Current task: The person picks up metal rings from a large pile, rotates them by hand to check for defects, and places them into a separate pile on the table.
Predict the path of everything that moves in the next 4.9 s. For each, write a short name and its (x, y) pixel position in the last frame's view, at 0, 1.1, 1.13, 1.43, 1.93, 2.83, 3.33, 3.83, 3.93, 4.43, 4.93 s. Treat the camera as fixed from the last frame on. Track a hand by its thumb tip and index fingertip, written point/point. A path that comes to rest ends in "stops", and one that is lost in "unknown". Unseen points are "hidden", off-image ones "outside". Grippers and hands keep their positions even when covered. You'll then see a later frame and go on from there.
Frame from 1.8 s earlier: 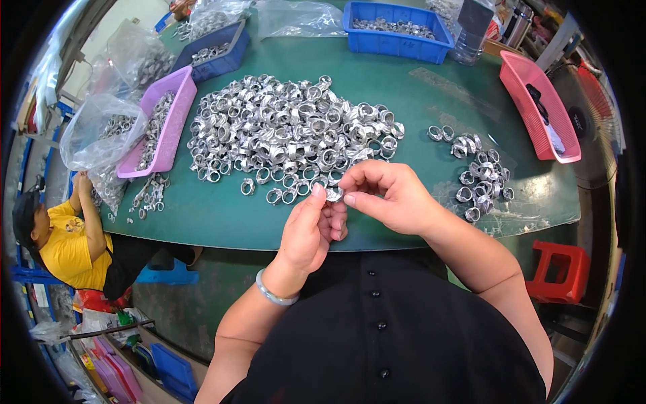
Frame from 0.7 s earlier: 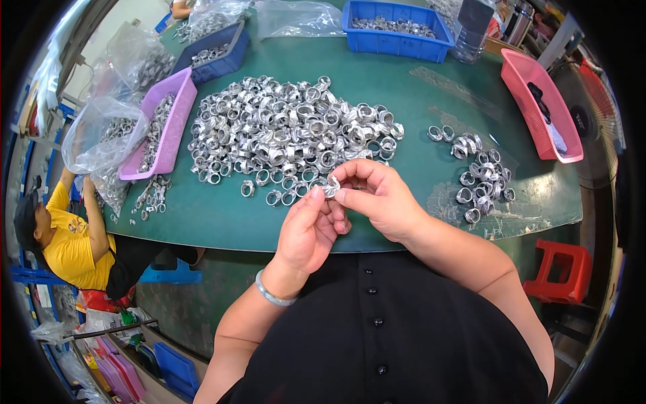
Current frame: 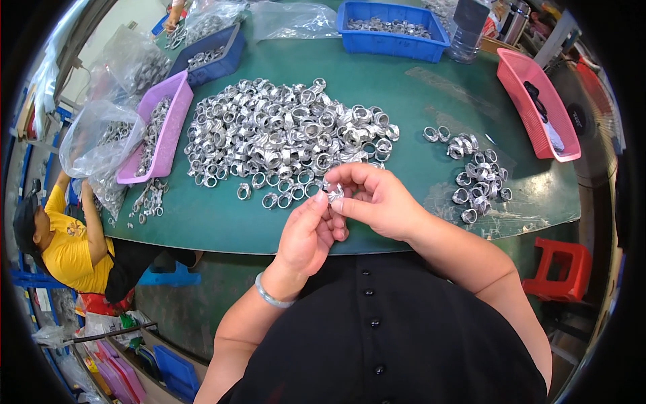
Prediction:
silver metal ring: (430, 134) (423, 138) (420, 139) (398, 173) (398, 168) (394, 174) (391, 178) (387, 181) (387, 181) (386, 181) (383, 193)
left hand: (313, 189)/(337, 202) (358, 217)/(365, 214) (358, 216)/(365, 213) (377, 202)/(370, 166) (381, 202)/(378, 168) (372, 184)/(373, 172) (369, 180)/(371, 178) (367, 177)/(371, 180) (368, 178)/(370, 179) (380, 199)/(370, 157) (375, 207)/(379, 186)
right hand: (336, 197)/(329, 186) (424, 153)/(415, 134) (420, 156)/(410, 137) (395, 189)/(376, 164) (395, 174)/(386, 176) (395, 172)/(382, 173) (391, 176)/(382, 175) unknown

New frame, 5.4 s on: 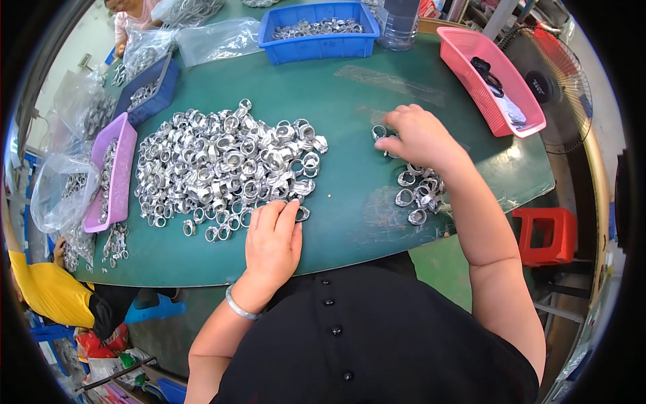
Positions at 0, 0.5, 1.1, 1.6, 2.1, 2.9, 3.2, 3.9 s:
silver metal ring: (380, 132) (341, 158) (323, 187) (317, 189) (317, 194) (315, 199) (317, 203) (319, 204)
left hand: (296, 226)/(295, 203) (305, 222)/(300, 195) (318, 207)/(312, 169) (312, 201)/(309, 176) (310, 208)/(304, 188) (318, 214)/(297, 188) (321, 218)/(292, 180) (321, 218)/(296, 178)
right hand: (380, 141)/(386, 122) (352, 170)/(335, 149) (341, 177)/(314, 187) (341, 179)/(310, 186) (332, 196)/(308, 190) (332, 201)/(311, 175) (335, 201)/(310, 169) (337, 200)/(312, 169)

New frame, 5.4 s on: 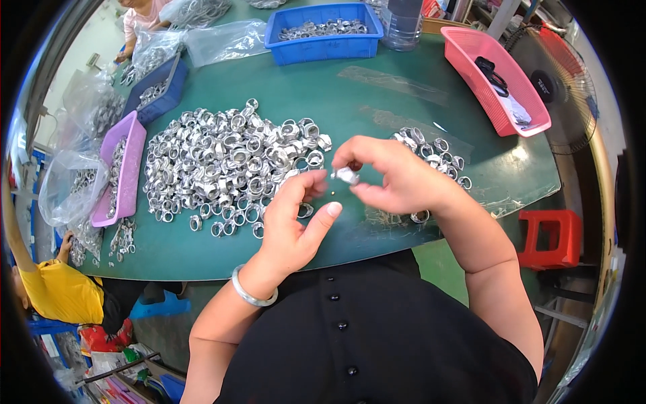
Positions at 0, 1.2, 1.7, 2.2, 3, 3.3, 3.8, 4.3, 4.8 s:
silver metal ring: (346, 176) (316, 188) (318, 188) (321, 188) (316, 190) (317, 189) (315, 190) (314, 189) (323, 185)
left hand: (334, 206)/(323, 175) (307, 195)/(310, 179) (314, 201)/(310, 182) (314, 198)/(322, 182) (312, 200)/(315, 181) (315, 199)/(314, 178) (317, 203)/(294, 170) (315, 203)/(305, 177) (324, 204)/(311, 180)
right hand: (358, 187)/(340, 168) (326, 204)/(316, 170) (326, 202)/(323, 175) (329, 197)/(323, 175) (330, 200)/(323, 179) (329, 203)/(326, 181) (332, 195)/(328, 179) (333, 193)/(329, 179) (329, 176)/(324, 170)

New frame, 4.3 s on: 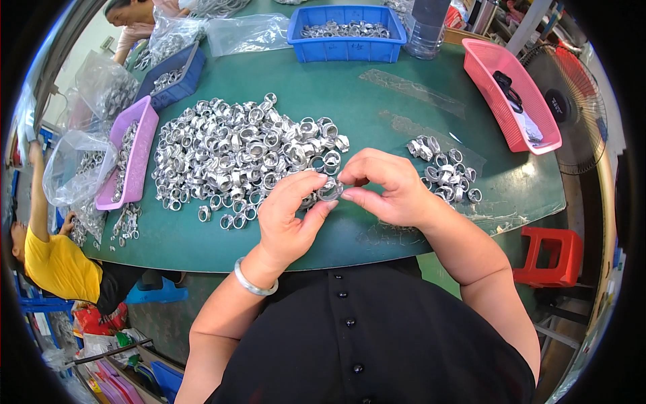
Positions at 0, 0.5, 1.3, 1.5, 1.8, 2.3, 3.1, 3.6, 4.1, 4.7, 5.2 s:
silver metal ring: hidden hidden (415, 150) (398, 157) (370, 191) (351, 211) (347, 213) (342, 216) (337, 216) (289, 175) hidden
left hand: (328, 203)/(321, 177) (336, 204)/(327, 180) (341, 218)/(338, 200) (343, 217)/(343, 201) (350, 215)/(348, 185) (350, 228)/(343, 187) (344, 228)/(344, 200) (337, 227)/(334, 206) (337, 227)/(331, 201) (293, 185)/(281, 170) (304, 191)/(295, 165)
right hand: (347, 194)/(345, 180) (344, 178)/(339, 171) (421, 164)/(411, 143) (403, 171)/(399, 150) (371, 206)/(366, 181) (354, 226)/(345, 198) (360, 225)/(355, 187) (357, 224)/(349, 186) (355, 223)/(346, 196) (425, 155)/(423, 140) (418, 149)/(419, 147)

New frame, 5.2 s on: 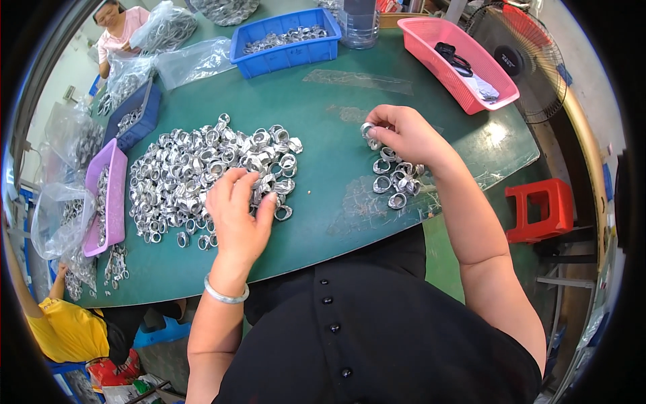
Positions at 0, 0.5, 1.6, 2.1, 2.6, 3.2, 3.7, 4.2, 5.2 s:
silver metal ring: (368, 130) (315, 197) (305, 211) (308, 218) (310, 217) (310, 216) (242, 177) hidden hidden
silver metal ring: hidden (378, 129) (378, 129) (378, 129) (378, 129) (378, 129) (371, 126) (366, 124) (308, 207)
left hand: (269, 197)/(254, 174) (316, 210)/(314, 181) (311, 225)/(294, 206) (294, 215)/(293, 209) (312, 233)/(283, 196) (313, 230)/(286, 195) (246, 187)/(223, 165) (262, 193)/(253, 176) (316, 220)/(305, 196)
right hand: (371, 134)/(372, 132) (322, 204)/(310, 195) (318, 213)/(300, 200) (323, 222)/(302, 208) (328, 213)/(306, 184) (329, 211)/(307, 180) (370, 140)/(367, 120) (369, 128)/(368, 123) (328, 212)/(307, 173)

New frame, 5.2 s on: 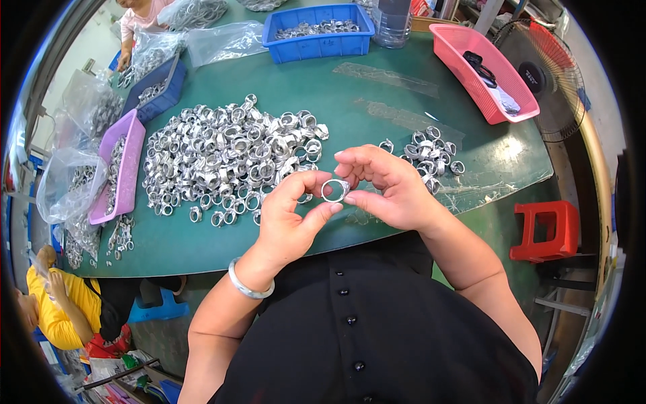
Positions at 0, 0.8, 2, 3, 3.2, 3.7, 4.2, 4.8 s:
left hand: (337, 206)/(330, 181) (335, 205)/(326, 177) (336, 208)/(326, 185) (339, 206)/(327, 189) (341, 206)/(328, 189) (332, 202)/(321, 187) (318, 188)/(327, 192) (319, 187)/(327, 197)
right hand: (351, 199)/(335, 157) (348, 193)/(336, 162) (344, 190)/(330, 175) (342, 192)/(329, 180) (340, 196)/(328, 184) (342, 194)/(329, 180) (343, 189)/(331, 183) (347, 183)/(335, 186)

